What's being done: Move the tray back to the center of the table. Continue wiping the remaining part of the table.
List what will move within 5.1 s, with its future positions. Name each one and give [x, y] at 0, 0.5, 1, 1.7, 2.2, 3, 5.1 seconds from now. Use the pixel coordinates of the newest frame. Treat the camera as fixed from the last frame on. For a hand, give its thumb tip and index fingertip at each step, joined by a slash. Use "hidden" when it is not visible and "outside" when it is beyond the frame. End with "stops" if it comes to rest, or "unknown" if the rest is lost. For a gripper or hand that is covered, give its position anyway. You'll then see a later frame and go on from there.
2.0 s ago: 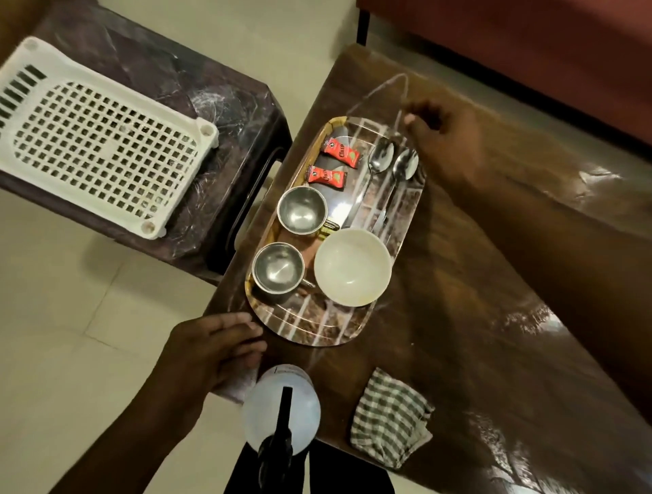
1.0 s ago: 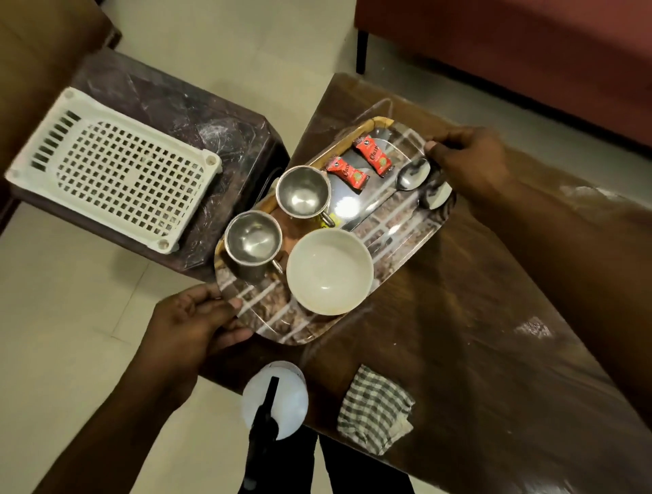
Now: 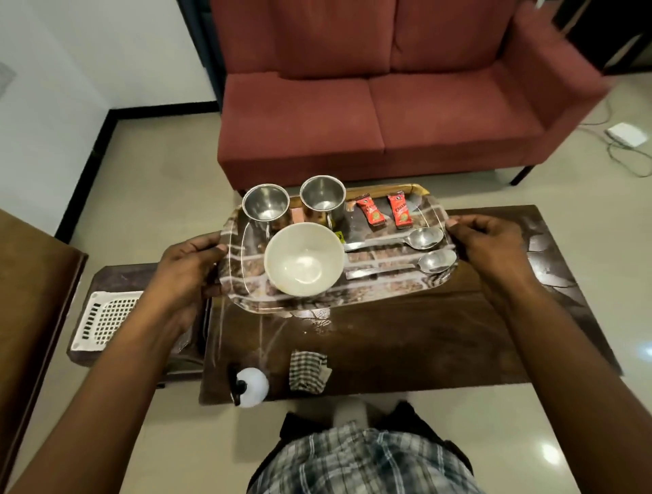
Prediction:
patterned serving tray with dishes: [336, 251] [437, 246] [426, 259] [412, 285] stops
white spray bottle with black nozzle: [248, 387] [248, 387] [248, 387] [248, 387] [248, 387] [248, 387] [245, 318]
green and white checkered cloth: [309, 372] [309, 372] [309, 372] [309, 372] [309, 372] [309, 372] [309, 283]
left hand: [226, 250]/[242, 239] [344, 241]/[355, 232] [356, 252]/[367, 245] [358, 281]/[367, 275] [359, 283]/[365, 275] [381, 273]/[377, 266] [247, 274]/[249, 283]
right hand: [449, 222]/[445, 226] [538, 229]/[537, 228] [504, 250]/[501, 252] [468, 277]/[469, 278] [466, 283]/[467, 284] [434, 269]/[429, 261] [306, 282]/[307, 266]

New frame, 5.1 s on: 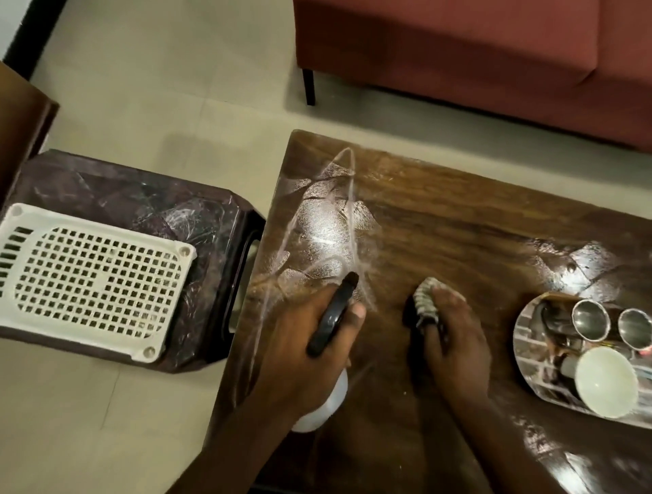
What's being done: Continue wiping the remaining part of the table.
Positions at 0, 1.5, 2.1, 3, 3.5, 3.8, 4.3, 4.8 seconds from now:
white spray bottle with black nozzle: [322, 377] [287, 305] [279, 358] outside outside outside outside outside
green and white checkered cloth: [432, 304] [327, 138] [331, 281] [322, 382] [336, 438] [426, 468] [267, 402] [239, 422]
left hand: [360, 296]/[357, 317] [300, 222]/[297, 244] [305, 276]/[301, 299] [305, 423]/[313, 424] outside outside outside [220, 450]/[228, 454]
right hand: [437, 309]/[443, 275] [321, 161]/[317, 129] [348, 300]/[319, 282] [334, 432]/[312, 402] [331, 480]/[317, 436] outside/[418, 464] [287, 428]/[257, 405] [256, 437]/[225, 425]

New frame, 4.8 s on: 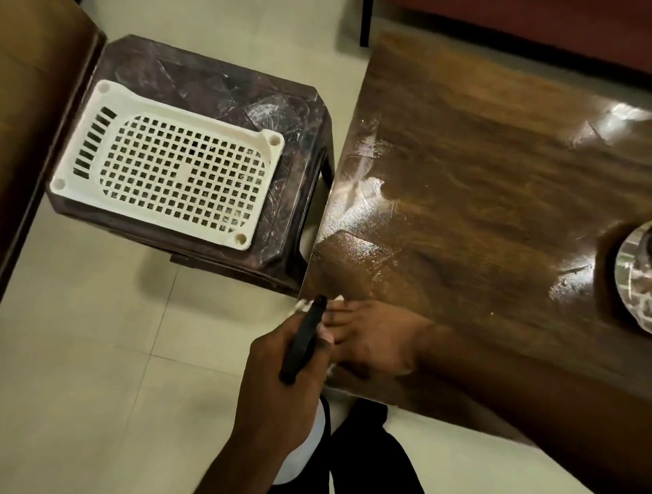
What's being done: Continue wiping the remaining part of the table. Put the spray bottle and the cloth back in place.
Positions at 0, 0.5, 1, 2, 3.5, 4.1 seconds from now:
white spray bottle with black nozzle: [301, 418] [293, 362] [281, 357] hidden [23, 89] [51, 102]
green and white checkered cloth: [321, 324] [323, 229] [377, 149] outside [202, 169] [185, 149]
left hand: [327, 327]/[334, 331] [318, 279]/[320, 292] [305, 288]/[310, 299] unknown
right hand: [339, 338]/[306, 326] [338, 258]/[306, 234] [378, 197]/[361, 160] outside [207, 180]/[215, 166] [178, 172]/[224, 145]

